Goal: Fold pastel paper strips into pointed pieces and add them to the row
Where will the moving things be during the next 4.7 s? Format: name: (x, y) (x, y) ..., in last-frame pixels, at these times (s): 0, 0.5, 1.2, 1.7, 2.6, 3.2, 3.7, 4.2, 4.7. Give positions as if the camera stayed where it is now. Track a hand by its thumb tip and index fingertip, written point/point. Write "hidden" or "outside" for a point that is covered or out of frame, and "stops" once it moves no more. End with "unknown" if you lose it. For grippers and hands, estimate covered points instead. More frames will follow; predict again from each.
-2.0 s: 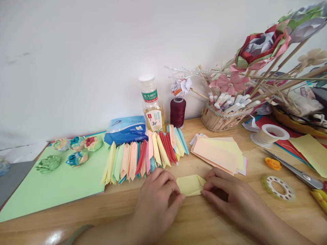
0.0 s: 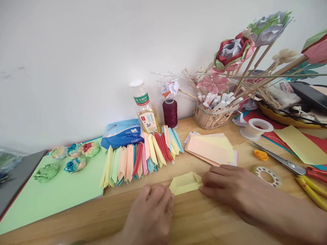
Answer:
yellow paper strip: (185, 183) (188, 204) (184, 185) (183, 184) (183, 182) (182, 180) stops
left hand: (168, 200)/(174, 199) (182, 205)/(180, 181) (170, 185)/(175, 189) (171, 183)/(173, 185) (172, 185)/(175, 182) (171, 182)/(172, 189) (169, 180)/(171, 186) (169, 181)/(172, 184) (172, 198)/(181, 185)

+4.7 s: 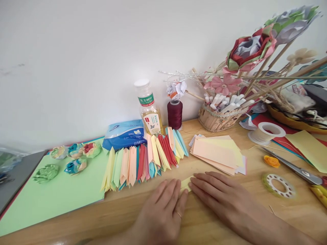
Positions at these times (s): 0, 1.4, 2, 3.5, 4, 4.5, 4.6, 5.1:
yellow paper strip: (186, 184) (185, 187) (185, 190) (188, 193) (189, 193) (190, 201) (190, 207) (200, 220)
left hand: (178, 206)/(186, 191) (177, 210)/(181, 193) (177, 191)/(179, 199) (165, 191)/(175, 192) (164, 192)/(174, 192) (183, 198)/(183, 201) (183, 202)/(184, 208) (194, 223)/(188, 219)
right hand: (208, 198)/(189, 188) (216, 209)/(192, 189) (200, 192)/(193, 194) (203, 181)/(195, 189) (208, 182)/(197, 188) (199, 196)/(198, 204) (197, 205)/(193, 211) (210, 218)/(202, 223)

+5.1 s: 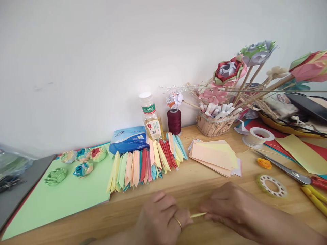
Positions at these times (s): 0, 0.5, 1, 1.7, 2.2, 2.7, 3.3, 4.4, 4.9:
yellow paper strip: (197, 215) (202, 206) (155, 159) hidden hidden hidden hidden hidden hidden
peach paper strip: (212, 156) (212, 156) (210, 154) (207, 151) (185, 197) (188, 193) (190, 192) (193, 191) (189, 189)
left hand: (191, 216)/(187, 216) (182, 213)/(189, 208) (161, 167)/(158, 159) (155, 188)/(159, 193) (183, 207)/(187, 208) (178, 200)/(179, 203) (176, 196)/(181, 197) (176, 195)/(172, 196) (176, 196)/(176, 202)
right hand: (205, 212)/(200, 220) (215, 197)/(210, 205) (219, 160)/(213, 157) (225, 167)/(213, 153) (206, 205)/(192, 197) (203, 197)/(197, 201) (203, 187)/(205, 192) unknown

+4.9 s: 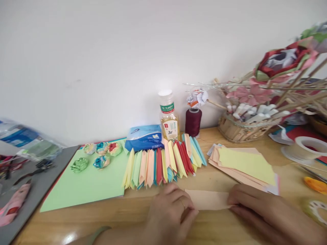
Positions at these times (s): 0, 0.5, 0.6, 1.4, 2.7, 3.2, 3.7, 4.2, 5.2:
peach paper strip: (208, 200) (210, 201) (210, 201) (210, 201) (212, 201) (213, 202) (212, 200) (208, 201) (216, 218)
left hand: (195, 207)/(195, 214) (187, 197)/(190, 203) (187, 195)/(189, 200) (183, 195)/(187, 199) (199, 199)/(189, 204) (192, 206)/(204, 198) (200, 217)/(208, 202) (181, 216)/(187, 204) (200, 223)/(208, 211)
right hand: (229, 204)/(231, 217) (229, 198)/(230, 205) (232, 200)/(226, 195) (231, 197)/(223, 184) (245, 237)/(215, 212) (271, 239)/(240, 213) outside/(220, 215) (254, 237)/(230, 211) (228, 220)/(228, 228)

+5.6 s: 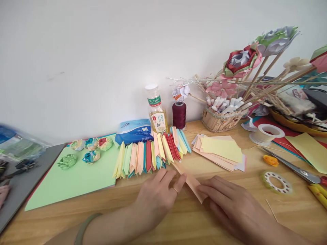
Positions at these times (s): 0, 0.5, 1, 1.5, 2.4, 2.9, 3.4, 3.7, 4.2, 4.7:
peach paper strip: (190, 182) (208, 185) (202, 177) (201, 175) (201, 175) (208, 210) (207, 214) (210, 215) stops
left hand: (174, 183)/(184, 175) (190, 210)/(191, 206) (185, 201)/(191, 192) (187, 203)/(192, 195) (190, 198)/(191, 193) (187, 196)/(192, 187) (186, 199)/(192, 190) (185, 199)/(193, 188) (183, 200)/(192, 191) (185, 200)/(192, 193)
right hand: (212, 193)/(198, 194) (207, 199)/(208, 212) (206, 193)/(205, 201) (203, 185)/(203, 195) (207, 187)/(205, 198) (205, 189)/(201, 196) (204, 185)/(207, 191) (205, 185)/(201, 192) (209, 193)/(199, 196) (212, 194)/(201, 199)

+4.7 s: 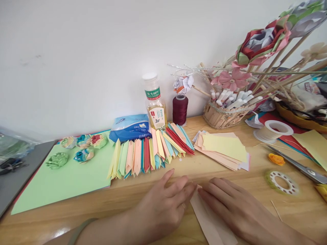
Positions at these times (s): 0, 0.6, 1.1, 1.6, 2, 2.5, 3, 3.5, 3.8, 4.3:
peach paper strip: (213, 220) (213, 218) (204, 195) (199, 180) (197, 180) (197, 179) (203, 184) (202, 187) (204, 186) (212, 215)
left hand: (186, 202)/(194, 193) (187, 198)/(194, 190) (188, 201)/(197, 195) (188, 202)/(189, 198) (189, 204)/(190, 201) (191, 203)/(195, 197) (188, 200)/(193, 192) (187, 204)/(193, 193) (185, 198)/(193, 190) (189, 200)/(199, 192)
right hand: (217, 199)/(204, 201) (227, 194)/(229, 210) (212, 206)/(218, 219) (204, 194)/(207, 202) (204, 189)/(205, 198) (206, 188)/(205, 195) (215, 214)/(204, 209) (214, 218)/(203, 214) (215, 185)/(205, 183) (209, 182)/(207, 189)

